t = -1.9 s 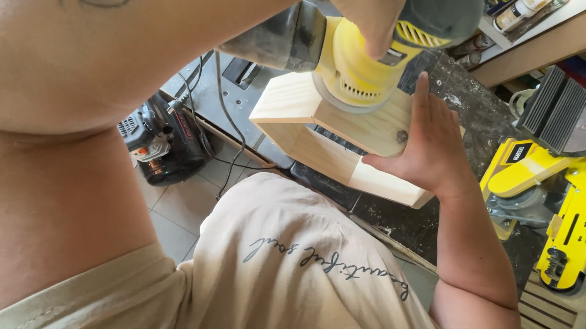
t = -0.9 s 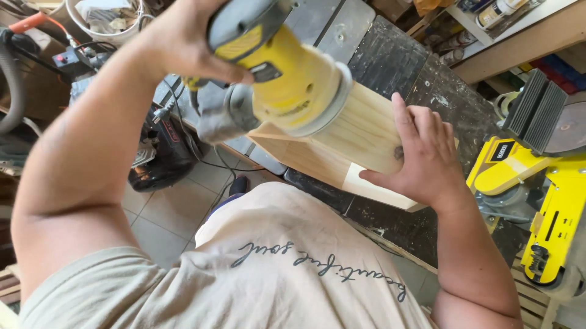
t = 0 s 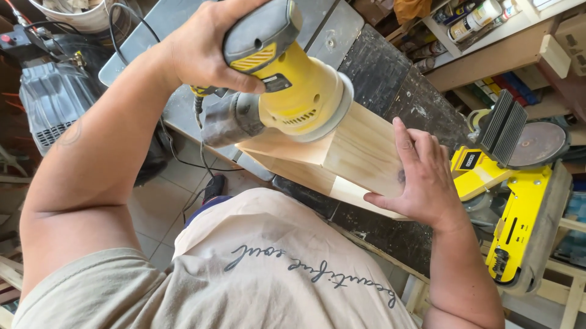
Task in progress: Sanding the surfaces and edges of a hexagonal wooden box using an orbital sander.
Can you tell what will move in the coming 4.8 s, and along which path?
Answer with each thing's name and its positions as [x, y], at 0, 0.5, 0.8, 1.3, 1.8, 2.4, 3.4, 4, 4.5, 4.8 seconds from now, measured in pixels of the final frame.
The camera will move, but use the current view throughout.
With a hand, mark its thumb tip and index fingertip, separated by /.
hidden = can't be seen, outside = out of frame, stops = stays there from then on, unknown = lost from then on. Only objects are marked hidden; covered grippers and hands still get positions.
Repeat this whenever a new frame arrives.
yellow and gray orbital sander: [286, 75] [272, 105] [265, 96] [274, 98] [269, 111] [270, 127] [209, 76] [317, 124] [341, 140] [367, 156]
hexagonal wooden box: [343, 157] [346, 159] [345, 160] [347, 161] [348, 158] [353, 161] [393, 174] [420, 194] [425, 194] [426, 191]
left hand: [260, 92]/[276, 14] [249, 122]/[269, 30] [243, 112]/[259, 25] [250, 113]/[271, 23] [247, 127]/[265, 46] [248, 140]/[264, 53] [194, 99]/[176, 26] [290, 137]/[309, 58] [315, 153]/[344, 79] [341, 165]/[377, 96]
right hand: [365, 199]/[396, 120] [365, 201]/[396, 121] [367, 200]/[397, 121] [370, 200]/[398, 121] [371, 202]/[401, 121] [373, 201]/[402, 120] [443, 233]/[495, 181] [472, 258]/[520, 218] [470, 261]/[519, 198] [426, 235]/[476, 170]

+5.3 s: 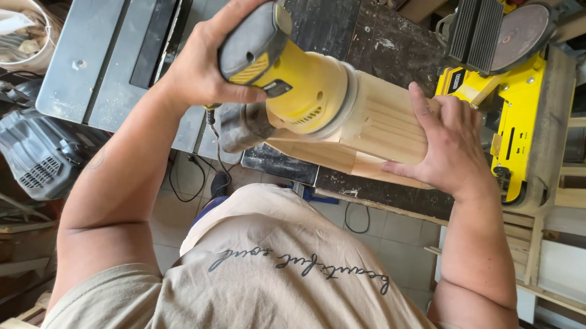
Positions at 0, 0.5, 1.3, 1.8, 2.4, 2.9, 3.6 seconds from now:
yellow and gray orbital sander: [286, 78] [296, 71] [286, 98] [281, 95] [293, 111] [289, 109] [285, 114]
hexagonal wooden box: [371, 130] [371, 127] [379, 130] [382, 122] [386, 126] stops
left hand: [264, 95]/[268, 2] [272, 90]/outside [268, 112]/[273, 22] [254, 115]/[265, 28] [267, 130]/[282, 47] [264, 129]/[273, 44] [264, 131]/[274, 47]
right hand: [384, 175]/[412, 86] [388, 173]/[413, 84] [391, 170]/[415, 83] [389, 173]/[419, 85] [397, 170]/[422, 84] stops

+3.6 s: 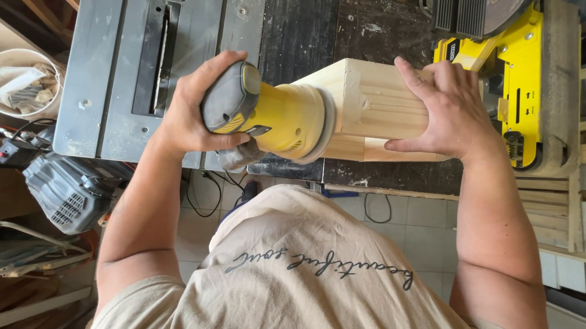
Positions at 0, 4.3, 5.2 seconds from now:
yellow and gray orbital sander: [266, 114] [371, 85] [383, 103]
hexagonal wooden box: [371, 111] [370, 127] [401, 115]
left hand: [248, 134]/[242, 52] [356, 105]/[397, 22] [342, 132]/[413, 20]
right hand: [389, 151]/[400, 58] [386, 144]/[410, 89] [384, 157]/[419, 68]

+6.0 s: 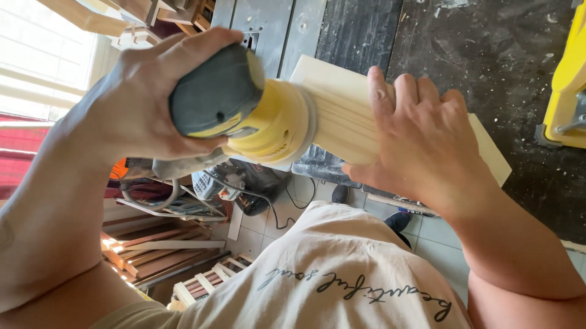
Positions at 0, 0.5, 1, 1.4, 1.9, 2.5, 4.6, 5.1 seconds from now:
yellow and gray orbital sander: [252, 111] [244, 103] [248, 100] [245, 103] [246, 89] [245, 75] [241, 94] [264, 126]
hexagonal wooden box: [364, 119] [363, 117] [363, 117] [360, 116] [362, 120] [350, 126] [341, 129] [351, 132]
left hand: [217, 140]/[235, 37] [212, 132]/[232, 29] [215, 134]/[238, 24] [209, 135]/[231, 27] [216, 120]/[234, 15] [218, 105]/[230, 12] [214, 119]/[226, 38] unknown
right hand: [347, 168]/[380, 71] [346, 168]/[380, 70] [345, 166]/[375, 68] [344, 167]/[374, 69] [342, 169]/[376, 72] [339, 176]/[362, 77] [336, 175]/[366, 76] [359, 187]/[401, 80]

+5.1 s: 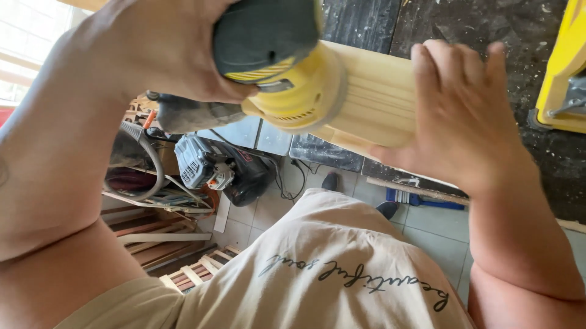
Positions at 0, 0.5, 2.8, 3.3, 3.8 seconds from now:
yellow and gray orbital sander: [288, 85] [330, 125] [358, 86] hidden hidden
hexagonal wooden box: [366, 102] [409, 114] [392, 133] [363, 117] [361, 104]
right hand: [371, 160]/[421, 48] [414, 162]/[480, 60] [412, 162]/[479, 66] [411, 160]/[465, 67] [433, 164]/[486, 47]

